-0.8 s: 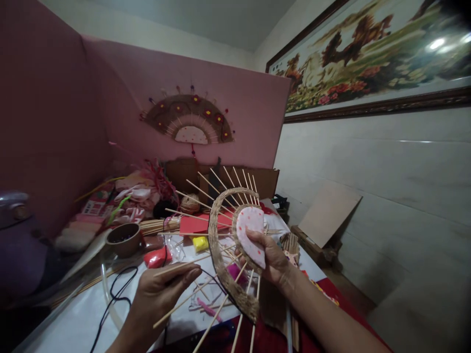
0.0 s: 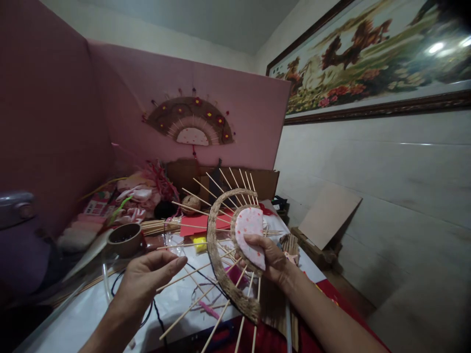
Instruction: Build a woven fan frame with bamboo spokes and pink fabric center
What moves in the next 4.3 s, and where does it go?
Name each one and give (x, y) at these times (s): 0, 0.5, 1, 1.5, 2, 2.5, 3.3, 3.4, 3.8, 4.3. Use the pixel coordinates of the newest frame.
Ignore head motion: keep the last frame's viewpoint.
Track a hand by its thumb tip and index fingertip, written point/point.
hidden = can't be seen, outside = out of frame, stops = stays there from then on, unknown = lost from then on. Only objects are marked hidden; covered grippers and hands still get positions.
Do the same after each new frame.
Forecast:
woven fan frame with bamboo spokes and pink center: (238, 240) (236, 241) (233, 244) (237, 244) (237, 247) (235, 249) (232, 245) (231, 245) (228, 248) (235, 248)
black cord: (192, 268) (198, 275) (194, 263) (183, 261) (195, 263) (190, 265) (191, 260) (193, 262) (196, 265) (174, 257)
left hand: (187, 257)/(181, 268) (193, 274)/(191, 279) (188, 263)/(189, 261) (176, 261)/(177, 251) (187, 266)/(188, 258) (187, 254)/(181, 266) (182, 267)/(185, 264) (187, 269)/(190, 268) (190, 266)/(195, 265) (163, 253)/(165, 250)
right hand: (244, 238)/(239, 240) (242, 242)/(238, 240) (240, 249)/(235, 246) (245, 244)/(239, 243) (247, 248)/(236, 250) (245, 253)/(234, 256) (241, 250)/(235, 249) (240, 251)/(234, 251) (238, 256)/(231, 255) (248, 254)/(237, 256)

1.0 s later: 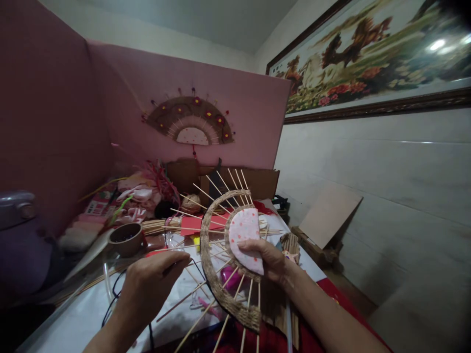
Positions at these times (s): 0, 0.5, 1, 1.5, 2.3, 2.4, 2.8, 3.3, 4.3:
woven fan frame with bamboo spokes and pink center: (233, 243) (237, 243) (237, 247) (234, 248) (232, 244) (231, 244) (228, 247) (235, 248) (236, 256)
black cord: (194, 263) (183, 260) (194, 262) (190, 264) (190, 259) (193, 261) (196, 264) (173, 257) (180, 260)
left hand: (188, 262)/(188, 260) (175, 260)/(176, 250) (187, 265)/(188, 258) (187, 253)/(181, 265) (182, 267)/(185, 263) (187, 268)/(190, 267) (189, 265)/(195, 264) (162, 252)/(164, 249) (176, 248)/(168, 264)
right hand: (240, 248)/(234, 245) (244, 244)/(238, 243) (247, 248)/(236, 249) (245, 252)/(234, 255) (241, 249)/(235, 249) (240, 250)/(234, 250) (238, 255)/(231, 254) (248, 253)/(236, 255) (253, 267)/(233, 265)

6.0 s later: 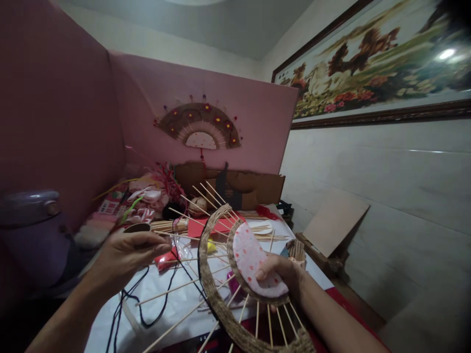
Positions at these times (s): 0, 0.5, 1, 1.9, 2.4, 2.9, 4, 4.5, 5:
woven fan frame with bamboo spokes and pink center: (238, 264) (242, 265) (242, 259) (242, 250) (241, 249) (241, 252) (229, 219) (237, 191) (243, 201)
black cord: (193, 259) (194, 258) (196, 249) (207, 251) (200, 242) (191, 239) (188, 255) (195, 250) (202, 276)
right hand: (262, 279)/(238, 269) (265, 282)/(236, 272) (260, 266)/(241, 268) (250, 245)/(241, 247) (250, 246)/(242, 249) (252, 249)/(240, 251) (239, 217)/(228, 219) (243, 195)/(228, 190) (246, 211)/(237, 201)

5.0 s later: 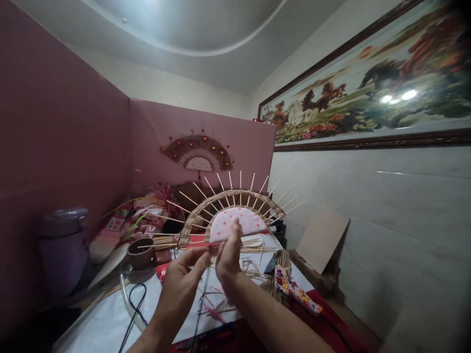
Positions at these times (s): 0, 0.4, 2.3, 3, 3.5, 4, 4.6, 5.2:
woven fan frame with bamboo spokes and pink center: (235, 215) (237, 210) (190, 258) (173, 276) (172, 276) (170, 273) (169, 268) (164, 268)
black cord: (206, 270) (219, 276) (232, 265) (238, 261) (227, 266) (229, 279) (240, 279) (240, 281)
left hand: (208, 253)/(209, 259) (202, 247)/(199, 264) (180, 235)/(185, 233) (165, 259)/(169, 256) (167, 258)/(169, 254) (165, 258)/(166, 255) (165, 256)/(163, 253) (160, 255)/(161, 252)
right hand: (238, 222)/(231, 216) (241, 218)/(236, 212) (220, 257)/(223, 258) (243, 261)/(246, 267) (232, 273)/(234, 279) (238, 291)/(232, 295) (251, 287)/(244, 287) (253, 289)/(244, 291)

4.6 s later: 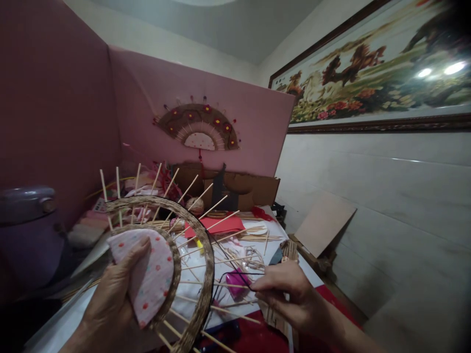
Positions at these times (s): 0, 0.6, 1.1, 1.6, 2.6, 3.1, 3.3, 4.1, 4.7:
woven fan frame with bamboo spokes and pink center: (159, 263) (154, 263) (155, 264) (152, 261) (151, 259) (146, 258) (146, 258) (164, 247) (179, 239)
black cord: (246, 280) (245, 280) (222, 292) (224, 301) (220, 320) (224, 315) (238, 316) (205, 299) (230, 295)
left hand: (154, 249)/(152, 245) (149, 247)/(149, 243) (152, 247)/(155, 239) (148, 246)/(146, 242) (145, 245)/(142, 242) (138, 244)/(137, 240) (139, 244)/(140, 241) unknown
right hand: (260, 292)/(252, 291) (261, 291)/(250, 293) (240, 311)/(221, 309) (240, 322)/(223, 318) (231, 346)/(228, 344) (243, 340)/(229, 320) (263, 342)/(244, 329) (221, 330)/(208, 319) (231, 326)/(229, 337)

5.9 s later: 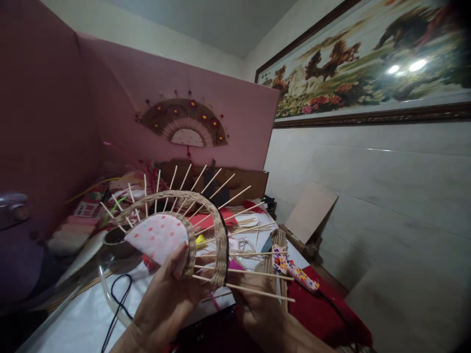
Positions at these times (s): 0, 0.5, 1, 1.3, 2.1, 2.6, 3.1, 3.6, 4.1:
woven fan frame with bamboo spokes and pink center: (168, 231) (158, 225) (136, 217) (137, 223) (152, 226) (184, 234) (179, 235) stops
black cord: (227, 277) (255, 271) (264, 277) (232, 296) (223, 296) (232, 270) (239, 274) (235, 274) (265, 287)
left hand: (193, 248)/(204, 247) (188, 246)/(201, 244) (186, 241)/(197, 233) (188, 243)/(194, 227) (192, 241)/(206, 237) (206, 248)/(219, 251) (208, 256)/(215, 253) (206, 255)/(208, 251) (202, 256)/(205, 253)
right hand: (235, 286)/(219, 285) (268, 282)/(260, 279) (281, 297)/(271, 290) (252, 334)/(237, 311) (236, 328)/(221, 316) (247, 270)/(238, 265) (233, 275)/(225, 278) (252, 273)/(250, 286) (286, 292)/(279, 293)

